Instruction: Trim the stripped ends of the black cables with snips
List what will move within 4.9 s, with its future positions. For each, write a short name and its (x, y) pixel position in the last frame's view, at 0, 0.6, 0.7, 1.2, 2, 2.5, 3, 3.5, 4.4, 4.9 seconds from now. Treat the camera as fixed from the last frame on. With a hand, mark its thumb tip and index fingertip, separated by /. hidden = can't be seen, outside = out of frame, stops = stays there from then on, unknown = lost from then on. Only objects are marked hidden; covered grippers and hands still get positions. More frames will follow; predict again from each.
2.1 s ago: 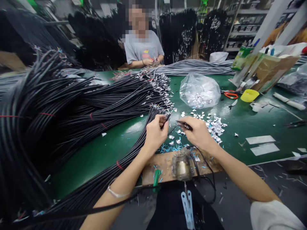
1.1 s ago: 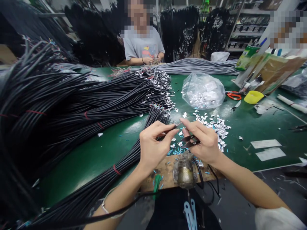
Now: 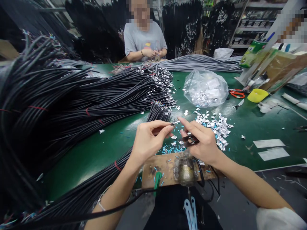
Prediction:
small black snips: (191, 139) (189, 130) (188, 130) (190, 130) (198, 129) (204, 127) (196, 141) (198, 125) (203, 113) (189, 128)
black cable with stripped end: (165, 127) (163, 131) (163, 131) (164, 130) (165, 128) (172, 134) (166, 130) (174, 135) (170, 129) (168, 127)
left hand: (174, 127)/(175, 128) (172, 127)/(170, 130) (172, 128)/(171, 130) (174, 127)/(175, 131) (177, 128)/(175, 134) (185, 134)/(180, 142) (172, 127)/(170, 131) (176, 132)/(176, 136) (176, 123)/(176, 135) (172, 123)/(173, 135)
right hand: (185, 134)/(177, 117) (182, 129)/(177, 120) (182, 130)/(175, 124) (183, 130)/(175, 126) (185, 131)/(181, 121) (184, 129)/(183, 117) (183, 137)/(176, 126) (181, 128)/(180, 120) (183, 121)/(183, 113) (180, 126)/(174, 122)

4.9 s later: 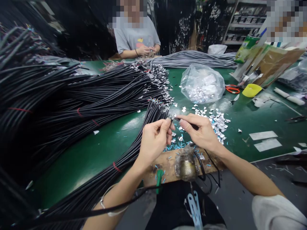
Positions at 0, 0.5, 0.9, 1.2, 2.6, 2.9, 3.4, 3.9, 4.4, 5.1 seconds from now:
small black snips: (189, 123) (190, 125) (198, 120) (192, 130) (191, 125) (190, 125) (197, 125) (199, 119) (190, 139) (208, 119)
black cable with stripped end: (168, 123) (168, 126) (169, 128) (172, 129) (166, 125) (166, 125) (170, 128) (172, 131) (171, 130) (166, 121)
left hand: (172, 119)/(173, 131) (175, 121)/(171, 137) (179, 128)/(180, 130) (175, 128)/(177, 128) (172, 124)/(174, 125) (175, 125)/(174, 123) (176, 124)/(174, 135) (184, 131)/(176, 137) (181, 128)/(175, 136) (169, 124)/(168, 130)
right hand: (180, 122)/(173, 118) (181, 124)/(174, 122) (181, 122)/(181, 126) (182, 128)/(180, 129) (180, 125)/(176, 119) (179, 124)/(176, 119) (178, 130)/(176, 117) (182, 125)/(182, 129) (183, 132)/(182, 135) (187, 129)/(186, 130)

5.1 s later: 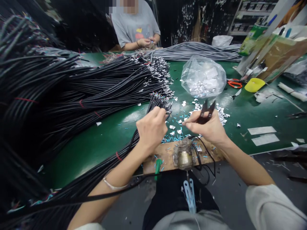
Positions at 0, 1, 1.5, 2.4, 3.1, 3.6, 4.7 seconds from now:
small black snips: (206, 113) (186, 128) (188, 118) (188, 119) (196, 126) (195, 128) (209, 102)
black cable with stripped end: (166, 115) (171, 123) (161, 119) (164, 120) (175, 132) (175, 132) (167, 120)
left hand: (169, 118)/(168, 123) (176, 119)/(172, 133) (171, 118)/(168, 120) (171, 116)/(173, 125) (179, 130)/(179, 137) (178, 129)/(174, 141) (171, 116)/(163, 130)
right hand: (185, 122)/(184, 124) (184, 121)/(177, 117) (179, 117)/(176, 109) (180, 119)/(175, 116) (188, 131)/(182, 133) (187, 130)/(181, 132) (195, 103)/(193, 105)

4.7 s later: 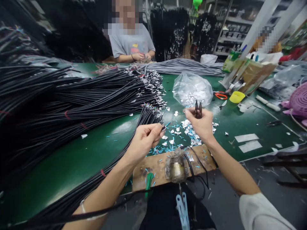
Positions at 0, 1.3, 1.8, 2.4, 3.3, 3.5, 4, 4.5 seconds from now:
small black snips: (198, 111) (191, 127) (190, 133) (189, 124) (183, 126) stops
black cable with stripped end: (160, 130) (163, 133) (163, 134) (164, 136) (159, 131) stops
left hand: (163, 126)/(155, 140) (170, 133)/(170, 131) (174, 135)/(172, 138) (174, 136)/(169, 139) (163, 130)/(162, 131) stops
right hand: (186, 113)/(184, 114) (177, 128)/(175, 129) (179, 130)/(173, 128) (175, 129)/(175, 131) (177, 127)/(169, 120) (174, 130)/(167, 127) (174, 130)/(166, 126) (176, 129)/(169, 125)

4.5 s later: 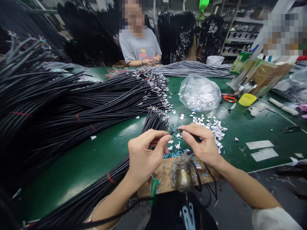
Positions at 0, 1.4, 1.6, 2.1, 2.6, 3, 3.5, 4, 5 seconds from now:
small black snips: (190, 134) (196, 134) (196, 137) (191, 129) (196, 136) (197, 130) (188, 129) (188, 135) (188, 137)
left hand: (169, 136)/(170, 138) (175, 134)/(175, 136) (173, 134)/(173, 135) (177, 139)/(173, 142) (169, 137)/(170, 140) (171, 140)/(173, 142) (167, 137)/(168, 138) (166, 137)/(168, 140) (168, 139)/(173, 132)
right hand: (183, 135)/(175, 130) (182, 131)/(181, 129) (182, 135)/(178, 131) (180, 134)/(178, 136) (181, 135)/(182, 142) (182, 131)/(178, 131) (185, 131)/(178, 121) (181, 135)/(172, 132) (181, 137)/(173, 132)

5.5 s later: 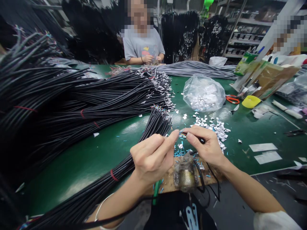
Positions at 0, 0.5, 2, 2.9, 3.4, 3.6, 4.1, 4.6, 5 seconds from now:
small black snips: (194, 137) (196, 137) (219, 116) (200, 135) (207, 134) (206, 136) (202, 132) (205, 138) (200, 127)
black cable with stripped end: (173, 136) (171, 138) (172, 138) (177, 141) (175, 137) (174, 137) (176, 138) (176, 137) (179, 140)
left hand: (169, 138)/(179, 132) (176, 137)/(178, 144) (180, 139)/(177, 144) (182, 137)/(176, 154) (179, 137)/(178, 144) (180, 139)/(179, 142) (181, 139)/(179, 143) (181, 138)/(179, 144) (182, 141)/(182, 147)
right hand: (186, 136)/(178, 133) (188, 136)/(181, 132) (206, 114)/(201, 117) (201, 125)/(199, 129) (191, 133)/(188, 133) (189, 135)/(187, 135) (187, 135)/(185, 135) (187, 136)/(186, 139) (187, 139)/(187, 141)

